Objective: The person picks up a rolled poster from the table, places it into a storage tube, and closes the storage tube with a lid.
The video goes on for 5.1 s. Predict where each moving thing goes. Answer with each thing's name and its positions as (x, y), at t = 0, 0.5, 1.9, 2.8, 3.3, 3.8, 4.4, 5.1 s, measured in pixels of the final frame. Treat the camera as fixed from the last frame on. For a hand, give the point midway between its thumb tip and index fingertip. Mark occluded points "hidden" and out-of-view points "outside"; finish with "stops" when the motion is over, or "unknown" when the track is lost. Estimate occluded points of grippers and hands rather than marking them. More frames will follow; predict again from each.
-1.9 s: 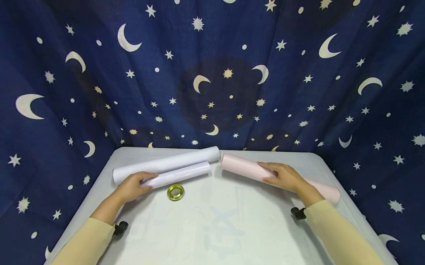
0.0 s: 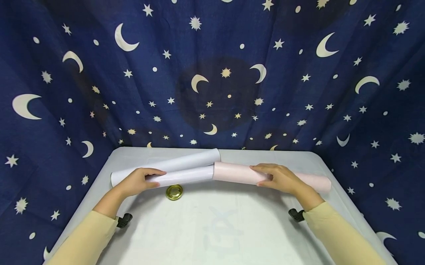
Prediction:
rolled white poster: (182, 177) (187, 177) (195, 178) (194, 179) (189, 179) stops
pink storage tube: (272, 177) (267, 177) (260, 178) stops
left hand: (169, 180) (173, 178) (194, 180) (196, 181) (187, 175) (184, 175) (188, 179) (189, 177)
right hand: (261, 178) (257, 178) (249, 181) stops

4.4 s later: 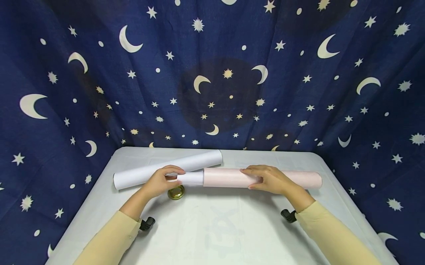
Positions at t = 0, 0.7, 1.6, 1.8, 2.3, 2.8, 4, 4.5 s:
left hand: (190, 179) (191, 176) (193, 177) (195, 178) (202, 178) (206, 179) (190, 182) (187, 187)

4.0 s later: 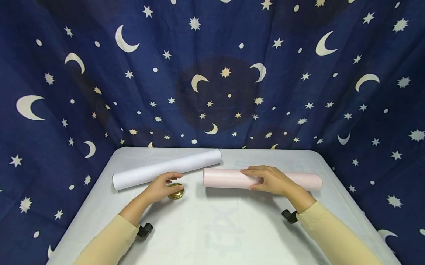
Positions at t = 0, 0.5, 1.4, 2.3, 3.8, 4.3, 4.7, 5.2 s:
gold metal lid: (176, 192) (175, 191) (175, 190) (177, 187) (193, 175) (196, 176) stops
left hand: (189, 182) (186, 186) (186, 193) (188, 189) (202, 176) (205, 177) stops

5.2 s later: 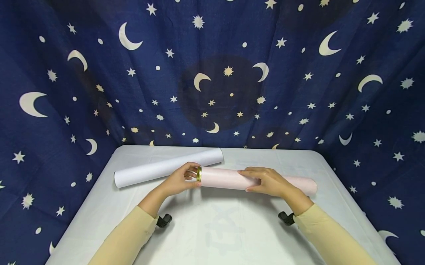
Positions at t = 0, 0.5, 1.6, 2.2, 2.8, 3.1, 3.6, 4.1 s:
pink storage tube: (259, 181) (258, 181) (259, 182) (259, 181) (259, 180) (261, 179) (269, 176) (275, 171)
gold metal lid: (199, 174) (198, 175) (199, 177) (199, 177) (200, 175) (203, 176) (212, 172) (220, 163)
left hand: (208, 175) (207, 175) (209, 178) (209, 178) (209, 175) (209, 177) (199, 177) (183, 175)
right hand: (250, 183) (249, 183) (249, 183) (249, 183) (249, 181) (252, 180) (259, 177) (266, 171)

